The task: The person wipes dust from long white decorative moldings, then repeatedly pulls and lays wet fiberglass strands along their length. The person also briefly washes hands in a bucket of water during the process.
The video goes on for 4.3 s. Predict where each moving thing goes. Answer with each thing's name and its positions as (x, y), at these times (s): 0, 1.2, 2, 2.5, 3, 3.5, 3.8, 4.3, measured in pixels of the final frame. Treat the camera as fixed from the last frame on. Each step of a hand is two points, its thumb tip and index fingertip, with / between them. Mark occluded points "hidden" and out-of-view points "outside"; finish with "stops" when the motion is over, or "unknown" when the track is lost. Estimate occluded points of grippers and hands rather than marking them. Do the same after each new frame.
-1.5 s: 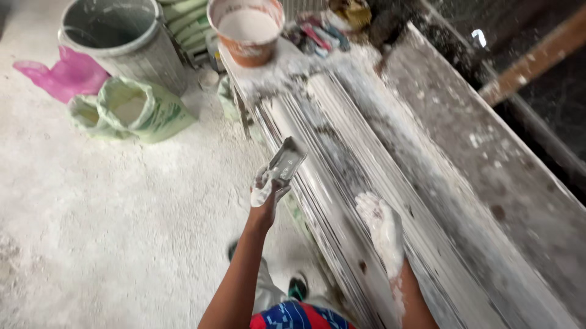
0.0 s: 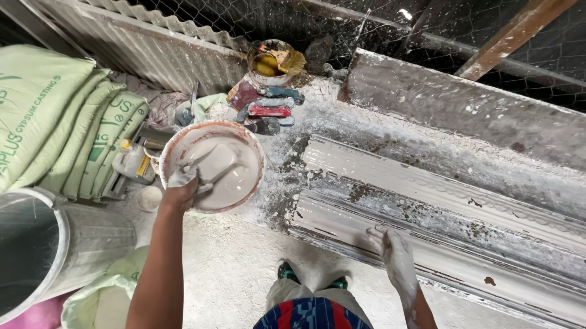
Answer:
gray plastic scoop: (213, 165) (307, 212) (298, 211) (316, 212) (393, 229) (540, 280) outside outside
left hand: (199, 166)/(194, 162) (291, 214)/(291, 199) (286, 215)/(285, 200) (302, 216)/(300, 200) (379, 228)/(381, 215) (527, 260)/(531, 258) outside outside
right hand: (391, 230)/(377, 228) (404, 270)/(394, 268) (409, 268)/(397, 266) (421, 281)/(409, 278) (479, 319)/(465, 310) outside outside outside

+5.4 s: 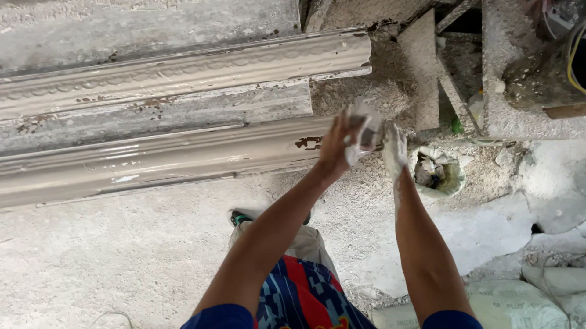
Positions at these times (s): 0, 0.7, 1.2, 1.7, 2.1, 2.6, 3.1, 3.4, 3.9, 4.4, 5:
gray plastic scoop: (366, 133) (306, 152) (137, 175) outside outside outside outside outside outside outside hidden
left hand: (367, 138)/(371, 111) (312, 150)/(286, 125) (167, 162)/(136, 146) outside outside outside outside outside outside outside outside
right hand: (391, 114)/(382, 119) (369, 136)/(363, 124) (242, 143)/(239, 134) outside/(4, 165) outside outside outside outside outside outside outside

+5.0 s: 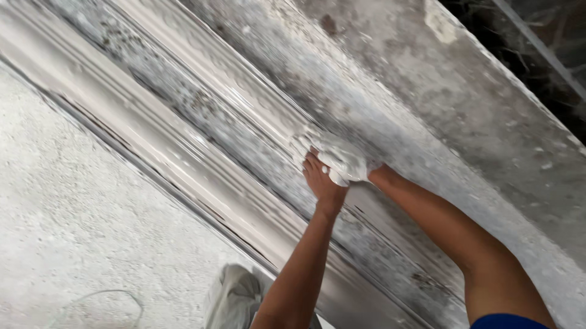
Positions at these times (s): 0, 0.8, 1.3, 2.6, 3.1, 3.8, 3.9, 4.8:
left hand: (349, 163)/(312, 142) (529, 310)/(489, 290) outside outside outside outside outside outside
right hand: (314, 154)/(307, 135) outside/(505, 302) outside outside outside (406, 308)/outside (375, 282)/(387, 305) outside/(11, 17)

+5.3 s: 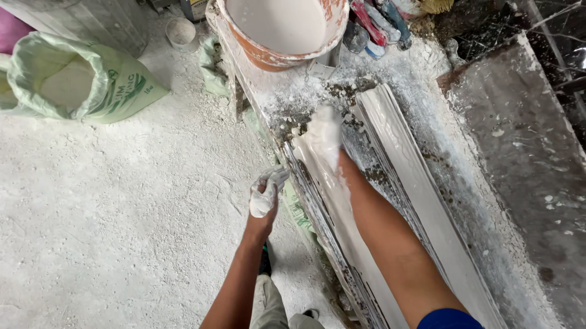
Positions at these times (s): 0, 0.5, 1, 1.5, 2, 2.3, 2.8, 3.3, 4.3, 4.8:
left hand: (276, 180)/(282, 167) (329, 171)/(310, 137) (342, 204)/(318, 167) outside/(390, 310) outside outside outside outside outside outside
right hand: (319, 94)/(327, 109) (340, 116)/(323, 99) (334, 167)/(331, 139) outside/(402, 300) outside outside outside outside outside outside

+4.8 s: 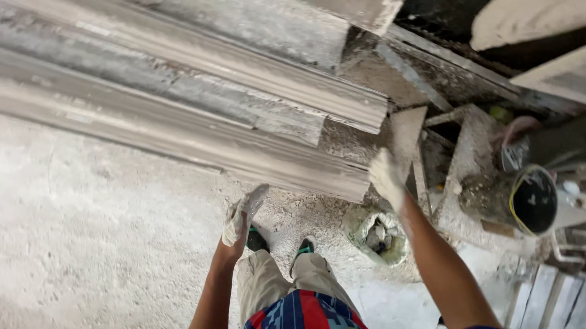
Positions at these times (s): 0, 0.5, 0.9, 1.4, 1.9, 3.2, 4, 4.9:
long smooth cornice mold: (156, 128) (156, 128) (156, 128) (152, 122) (167, 133) (135, 117) stops
long patterned cornice mold: (197, 53) (197, 53) (197, 53) (197, 53) (197, 53) (197, 53) (192, 54) (276, 91)
left hand: (240, 205)/(263, 185) (253, 197)/(276, 177) (289, 189)/(297, 180) (343, 197)/(336, 184) (320, 180)/(334, 182) (331, 151)/(330, 139) (353, 116)/(340, 119) (366, 114)/(354, 107)
right hand: (379, 141)/(380, 158) (401, 151)/(390, 160) (395, 151)/(380, 155) (366, 134)/(347, 139) (341, 161)/(338, 157) (383, 89)/(378, 102) (361, 87)/(358, 93) (454, 208)/(443, 207)

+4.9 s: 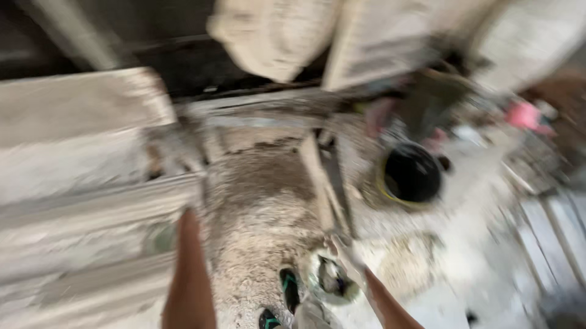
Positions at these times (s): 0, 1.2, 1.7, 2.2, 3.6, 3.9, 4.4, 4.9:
left hand: (187, 195)/(181, 193) (565, 280)/(559, 276) outside outside (522, 201)/(515, 199) (507, 194)/(499, 194) (494, 175)/(490, 173) (496, 173)/(485, 173)
right hand: (328, 229)/(320, 232) outside outside outside (520, 201)/(511, 198) (502, 196)/(494, 195) (507, 175)/(499, 175) (508, 180)/(502, 181)

